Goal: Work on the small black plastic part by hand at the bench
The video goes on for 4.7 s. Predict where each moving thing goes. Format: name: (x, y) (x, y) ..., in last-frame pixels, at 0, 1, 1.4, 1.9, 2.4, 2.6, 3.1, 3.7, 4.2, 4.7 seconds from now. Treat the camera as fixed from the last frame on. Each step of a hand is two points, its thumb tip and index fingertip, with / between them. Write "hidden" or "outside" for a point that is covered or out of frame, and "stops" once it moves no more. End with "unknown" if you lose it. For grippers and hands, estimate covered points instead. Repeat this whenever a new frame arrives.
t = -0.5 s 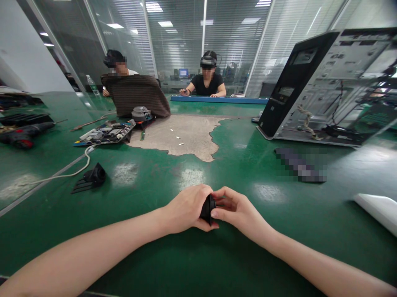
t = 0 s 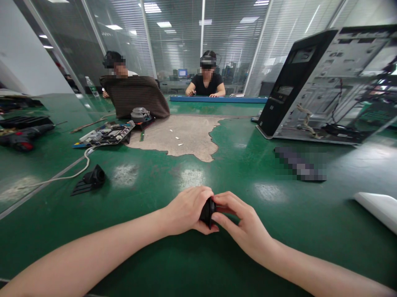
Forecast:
right hand: (214, 214)/(210, 207) (216, 215)/(212, 209) (217, 210)/(214, 206) (219, 219)/(214, 213) (218, 221)/(213, 211) (216, 218)/(215, 208) (218, 219)/(215, 214) (218, 218)/(214, 209) (218, 220)/(213, 211) (215, 221)/(212, 207)

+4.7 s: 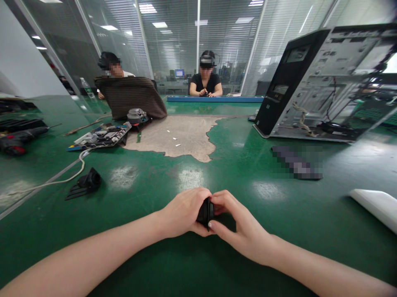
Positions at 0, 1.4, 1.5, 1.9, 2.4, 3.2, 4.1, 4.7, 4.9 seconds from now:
right hand: (213, 222)/(209, 208) (216, 219)/(212, 221) (215, 219)/(213, 211) (212, 223)/(210, 208) (212, 217)/(210, 204) (214, 222)/(210, 210) (217, 217)/(211, 208) (215, 219)/(210, 212) (214, 219)/(209, 203)

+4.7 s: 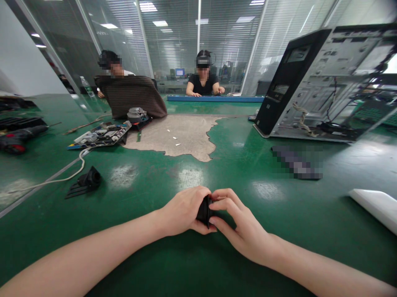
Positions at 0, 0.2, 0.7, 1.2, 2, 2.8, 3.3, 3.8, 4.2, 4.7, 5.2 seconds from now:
right hand: (215, 218)/(210, 210) (214, 218)/(209, 202) (214, 217)/(211, 207) (215, 219)/(211, 210) (213, 217)/(210, 203) (212, 219)/(209, 203) (214, 218)/(211, 205) (215, 220)/(209, 212) (212, 220)/(208, 203) (213, 219)/(211, 202) (214, 218)/(211, 206)

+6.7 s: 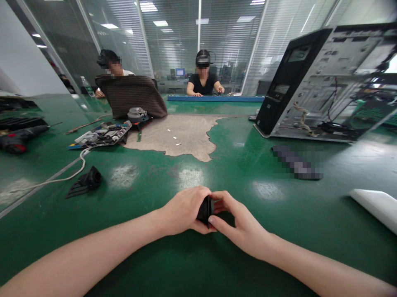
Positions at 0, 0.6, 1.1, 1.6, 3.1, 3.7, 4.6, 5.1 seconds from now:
right hand: (212, 218)/(209, 202) (214, 219)/(210, 203) (215, 219)/(213, 205) (216, 219)/(212, 210) (213, 220)/(209, 202) (215, 218)/(212, 203) (215, 220)/(210, 207) (213, 219)/(210, 205)

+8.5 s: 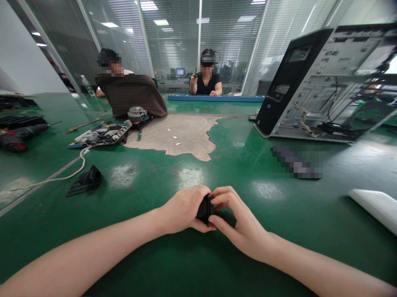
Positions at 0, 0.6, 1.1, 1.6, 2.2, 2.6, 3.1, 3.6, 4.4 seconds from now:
black plastic ring nut: (211, 208) (210, 208) (210, 208) (210, 207) (211, 207) (211, 207) (217, 202) (210, 206) (209, 211)
right hand: (215, 217)/(211, 207) (215, 216)/(210, 210) (214, 220)/(209, 212) (214, 217)/(209, 203) (215, 216)/(209, 201) (216, 221)/(212, 211) (216, 206)/(217, 197) (208, 213)/(210, 204) (212, 221)/(208, 212)

